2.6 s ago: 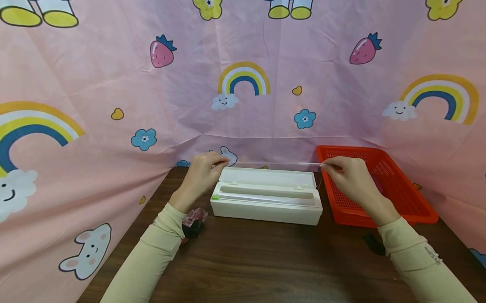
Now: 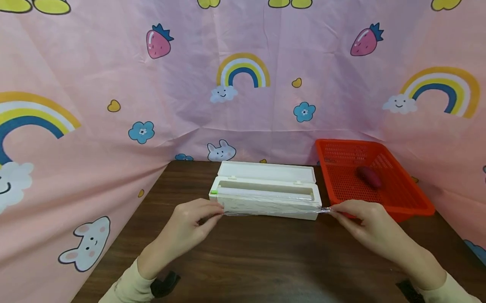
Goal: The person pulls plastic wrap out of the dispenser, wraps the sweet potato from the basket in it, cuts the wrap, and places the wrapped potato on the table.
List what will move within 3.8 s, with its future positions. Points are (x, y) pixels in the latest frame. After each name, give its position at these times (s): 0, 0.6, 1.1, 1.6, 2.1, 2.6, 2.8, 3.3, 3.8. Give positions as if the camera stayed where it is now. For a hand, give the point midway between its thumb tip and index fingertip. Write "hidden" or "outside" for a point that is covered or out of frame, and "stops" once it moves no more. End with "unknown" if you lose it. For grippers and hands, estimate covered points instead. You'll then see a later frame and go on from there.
sheet of clear plastic wrap: (272, 208) (267, 231) (265, 236) stops
left hand: (216, 214) (214, 250) (211, 258) (213, 257) (217, 256) (219, 260) (220, 258) (213, 258) (214, 265)
right hand: (320, 215) (313, 254) (305, 266) (301, 267) (299, 264) (299, 264) (301, 255) (313, 234) (344, 194)

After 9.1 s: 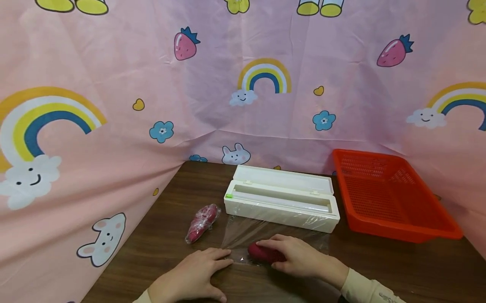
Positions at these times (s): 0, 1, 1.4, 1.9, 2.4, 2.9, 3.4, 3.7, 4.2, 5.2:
sheet of clear plastic wrap: (273, 242) (276, 239) (277, 239) (281, 236) (280, 236) (280, 236) (281, 239) (281, 241) (281, 241) (275, 235)
left hand: (224, 279) (230, 250) (240, 245) (246, 242) (250, 246) (254, 256) (255, 255) stops
right hand: (256, 254) (254, 254) (254, 254) (254, 251) (255, 244) (256, 243) (292, 265) (308, 270) (305, 267) (269, 257)

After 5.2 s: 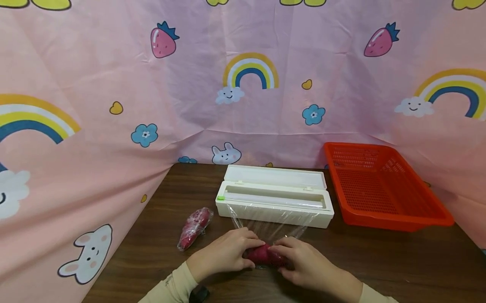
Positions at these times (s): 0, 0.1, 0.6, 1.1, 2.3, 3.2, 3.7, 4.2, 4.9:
purple sweet potato: (265, 255) (264, 255) (263, 254) (262, 248) (267, 241) (270, 238) (272, 236) stops
left hand: (252, 256) (252, 255) (254, 255) (253, 248) (261, 241) (260, 236) (259, 237) (259, 231) (258, 225)
right hand: (265, 259) (266, 261) (261, 260) (260, 251) (266, 237) (269, 240) (269, 236) (273, 232) (298, 232)

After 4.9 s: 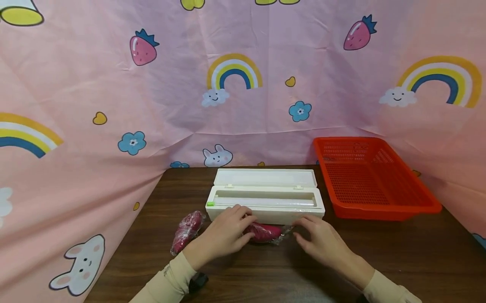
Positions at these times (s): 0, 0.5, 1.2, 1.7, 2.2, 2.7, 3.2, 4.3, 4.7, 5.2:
green slide cutter: (210, 205) (211, 203) (211, 204) (216, 204) (224, 204) (231, 205) (236, 204) (260, 206) (264, 206) (266, 206)
left hand: (247, 225) (212, 203) (204, 204) (209, 204) (217, 205) (224, 205) (229, 205) (252, 206) (257, 205) (259, 206)
right hand: (287, 229) (309, 214) (304, 217) (304, 216) (303, 214) (304, 214) stops

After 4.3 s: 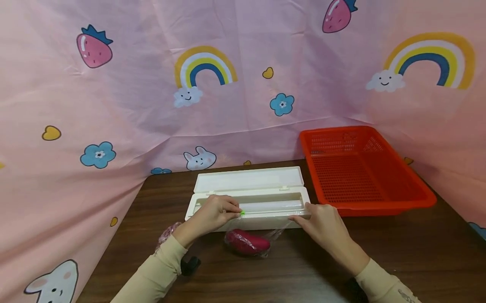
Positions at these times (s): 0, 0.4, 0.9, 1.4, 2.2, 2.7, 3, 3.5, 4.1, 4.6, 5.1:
purple sweet potato: (248, 242) (248, 242) (248, 242) (248, 242) (248, 242) (248, 242) (248, 242) (248, 242) (248, 242) (248, 242) (282, 240)
sheet of clear plastic wrap: (252, 239) (252, 239) (252, 239) (252, 239) (252, 239) (252, 239) (252, 239) (252, 239) (252, 239) (252, 239) (283, 236)
green slide cutter: (242, 213) (246, 213) (249, 212) (254, 213) (276, 211) (283, 210) (285, 209) (292, 210) (301, 210) stops
left hand: (234, 213) (239, 213) (241, 212) (245, 212) (268, 211) (274, 209) (280, 209) (297, 210) (276, 207) (255, 238) (267, 240)

